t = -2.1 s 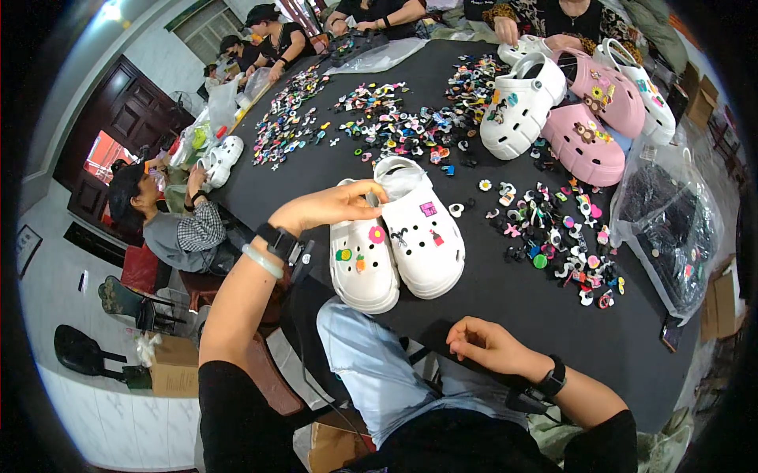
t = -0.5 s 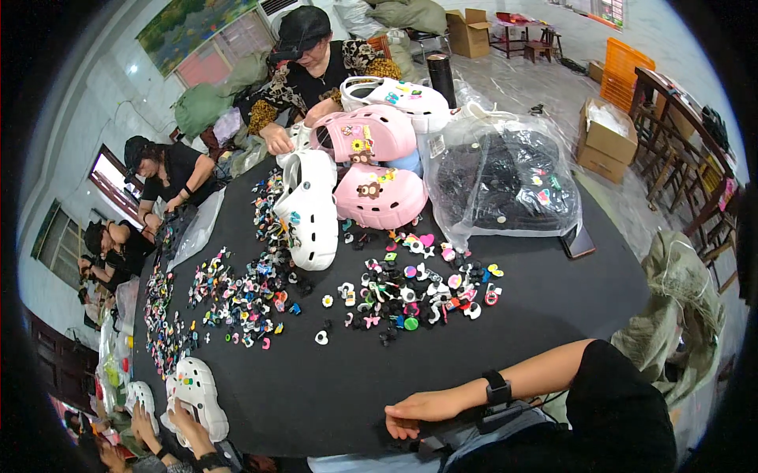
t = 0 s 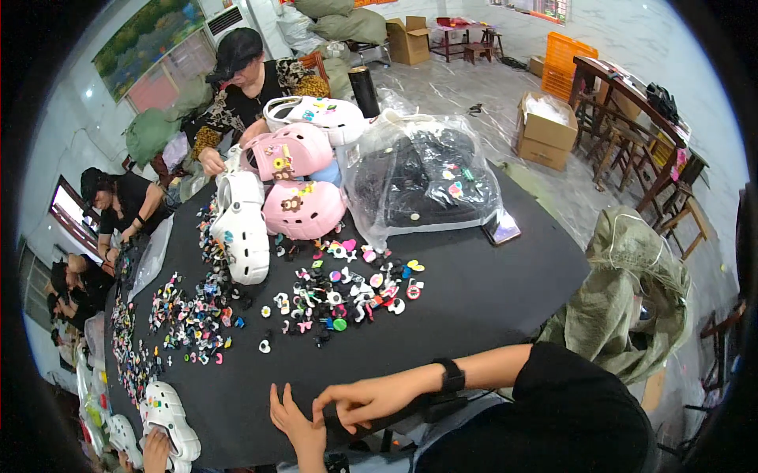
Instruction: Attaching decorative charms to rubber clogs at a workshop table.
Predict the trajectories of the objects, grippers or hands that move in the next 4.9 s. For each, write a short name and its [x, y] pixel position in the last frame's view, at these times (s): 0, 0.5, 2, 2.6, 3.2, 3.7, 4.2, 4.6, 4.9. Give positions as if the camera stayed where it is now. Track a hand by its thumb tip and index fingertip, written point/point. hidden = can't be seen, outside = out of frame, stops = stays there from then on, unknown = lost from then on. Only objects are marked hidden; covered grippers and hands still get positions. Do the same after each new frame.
right hand: [345, 414]/[319, 409] [543, 243]/[529, 238] [320, 177]/[328, 158] [310, 168]/[340, 141] [311, 169]/[326, 146] [396, 255]/[377, 232] [635, 257]/[633, 265] [597, 320]/[598, 323] [629, 242]/[626, 240]

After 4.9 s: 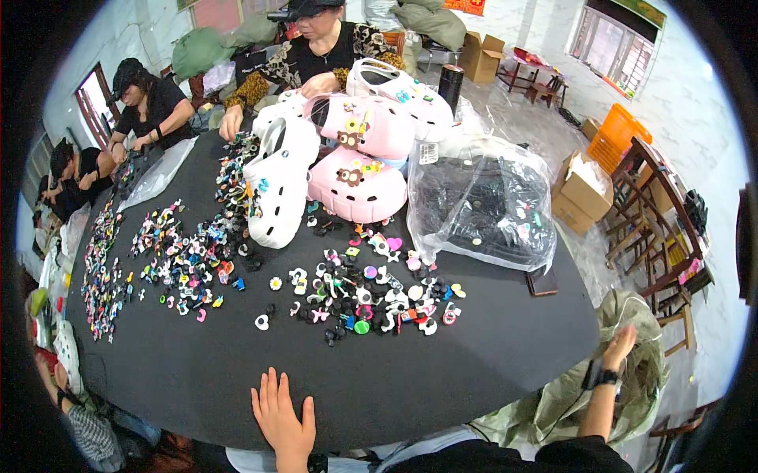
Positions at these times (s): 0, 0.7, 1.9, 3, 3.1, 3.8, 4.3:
pink clog with bear and egg charms: [356, 186] [357, 185] [427, 142] [191, 350] [187, 360] [273, 437] [284, 402]
pink clog with bear and sunflower charms: [361, 124] [361, 124] [356, 160] hidden hidden [295, 355] [311, 349]
left hand: [308, 400]/[281, 380] [310, 396]/[285, 375] [312, 392]/[287, 372] [299, 445]/[272, 403] [293, 451]/[268, 409] outside/[251, 455] [264, 440]/[259, 420]
right hand: [631, 328]/[628, 326] [395, 165]/[398, 158] [518, 162]/[474, 168] [455, 366]/[322, 358] [411, 398]/[292, 380] [352, 455]/[321, 424] [348, 336]/[332, 306]

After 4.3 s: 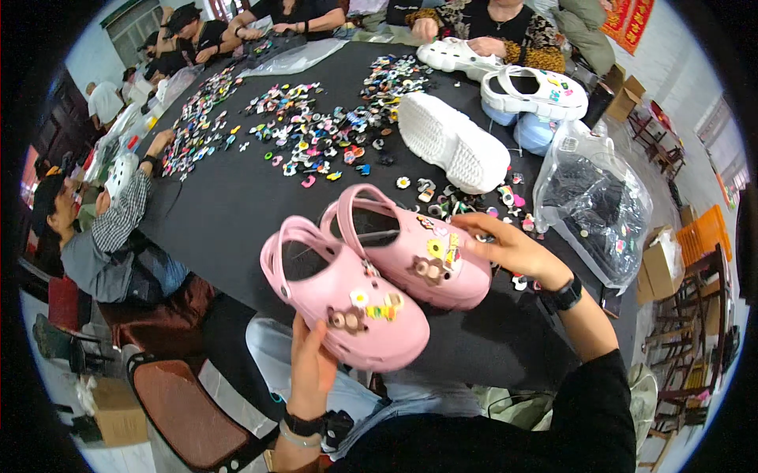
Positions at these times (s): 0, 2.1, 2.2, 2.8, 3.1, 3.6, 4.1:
pink clog with bear and egg charms: [346, 296] [295, 268] [295, 268] [296, 267] [301, 278] [302, 272] [297, 276]
pink clog with bear and sunflower charms: [415, 251] [371, 260] [370, 260] [371, 268] stops
green and yellow charm: [380, 311] [297, 298] stops
left hand: [313, 320]/[317, 299] [303, 309]/[286, 299] [303, 309]/[287, 300] [292, 294]/[289, 296] [299, 301]/[289, 300] [297, 305]/[284, 295] [267, 287]/[270, 288]
right hand: [465, 249]/[453, 221] [419, 324]/[417, 257] [420, 324]/[417, 257] [368, 300]/[347, 258] [287, 269]/[274, 237] [275, 265]/[264, 242] [291, 275]/[278, 236]

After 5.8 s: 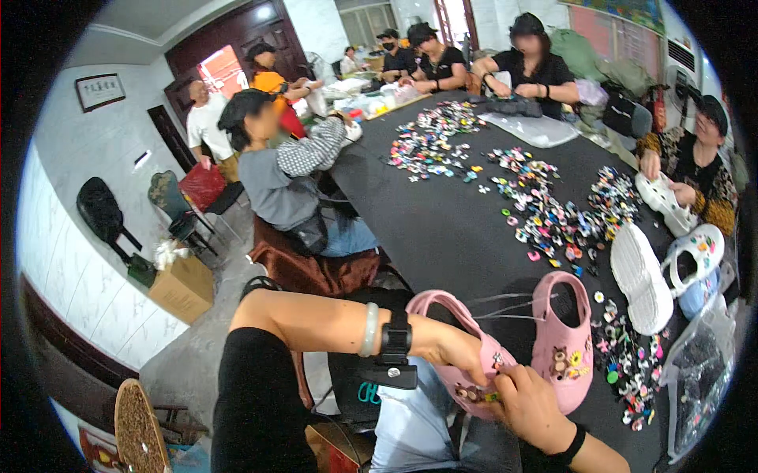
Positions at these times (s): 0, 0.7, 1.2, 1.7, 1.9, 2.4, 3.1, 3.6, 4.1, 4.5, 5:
pink clog with bear and egg charms: [464, 352] [497, 340] [522, 329] [523, 337] stops
pink clog with bear and sunflower charms: [561, 341] [561, 341] [561, 341] [574, 349] [575, 349] [565, 346] [563, 348] [569, 356] [566, 352] [566, 353] [563, 357]
green and yellow charm: [491, 397] [512, 376] [632, 359] hidden hidden hidden hidden hidden hidden hidden hidden
red, yellow and white charm: [561, 370] [561, 370] [561, 370] [568, 371] [570, 370] [569, 374] [582, 358] [645, 332] hidden hidden hidden
left hand: [482, 391]/[495, 390] [492, 352]/[499, 349] [529, 306]/[534, 287] [564, 356]/[562, 354] [564, 357]/[567, 354] [558, 359]/[565, 363] [558, 355]/[566, 357] [571, 329]/[561, 320] [520, 292]/[526, 283] [555, 313]/[557, 304] [579, 358]/[568, 347]
right hand: [491, 407]/[499, 384] [509, 403]/[512, 394] [627, 364]/[636, 356] [549, 384]/[573, 369] [549, 386]/[572, 367] [552, 387]/[573, 371] [574, 361]/[579, 363] [642, 335]/[642, 330] [607, 366]/[608, 352] [573, 386]/[581, 371] [567, 379]/[579, 381]

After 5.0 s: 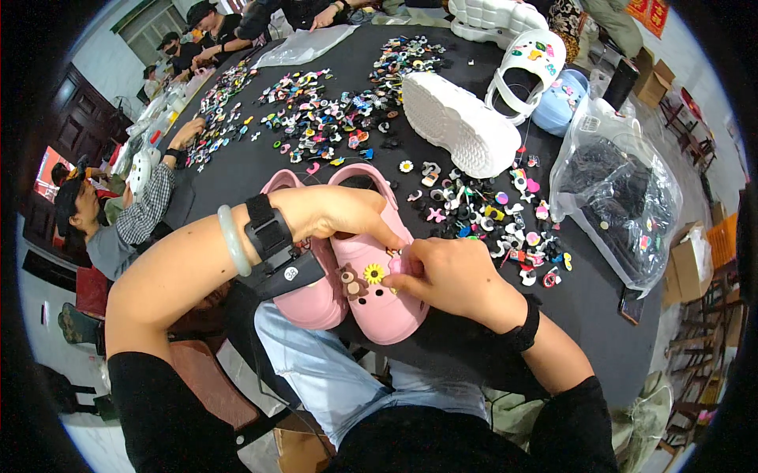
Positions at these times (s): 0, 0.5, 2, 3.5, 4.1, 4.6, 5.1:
pink clog with bear and egg charms: [304, 266] [304, 266] [296, 257] [296, 253] [290, 255] [285, 257] [291, 253]
left hand: [397, 249]/[386, 241] [400, 247]/[389, 238] [290, 264]/[297, 246] [288, 283]/[275, 265] [291, 287]/[269, 263] [288, 287]/[273, 269] [298, 279]/[288, 274]
right hand: [389, 282]/[420, 273] [388, 281]/[411, 275] [436, 312]/[421, 287] [395, 338]/[398, 308] stops

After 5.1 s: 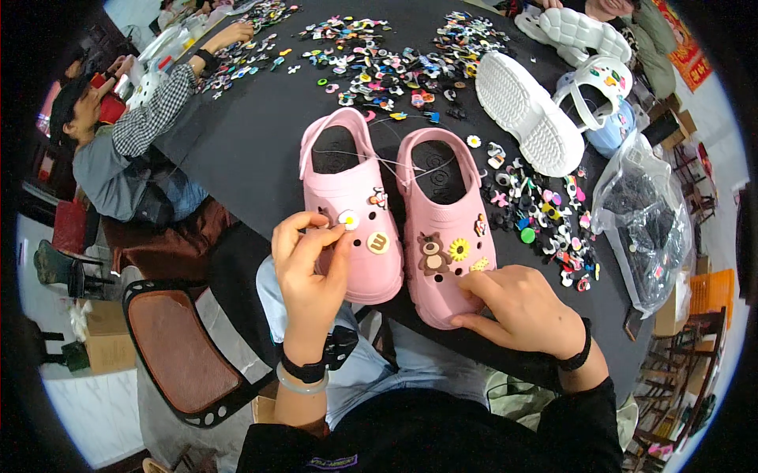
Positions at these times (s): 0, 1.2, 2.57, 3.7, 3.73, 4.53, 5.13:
pink clog with bear and sunflower charms: [447, 228] [452, 231] [452, 249] [460, 253] [458, 253] [457, 253] [441, 252]
yellow sunflower charm: [458, 250] [458, 250] [464, 283] [473, 280] [472, 279] [466, 271] [504, 182]
left hand: [349, 239]/[340, 232] [329, 247]/[322, 223] [466, 258]/[462, 246] [478, 261]/[442, 258] [482, 268]/[443, 267] [462, 254]/[453, 271] [425, 243]/[400, 240]
right hand: [459, 322]/[474, 292] [497, 240]/[503, 230] [455, 303]/[479, 282] [474, 297]/[491, 276] [474, 297]/[490, 274] [463, 285]/[476, 276] [499, 199]/[516, 188]

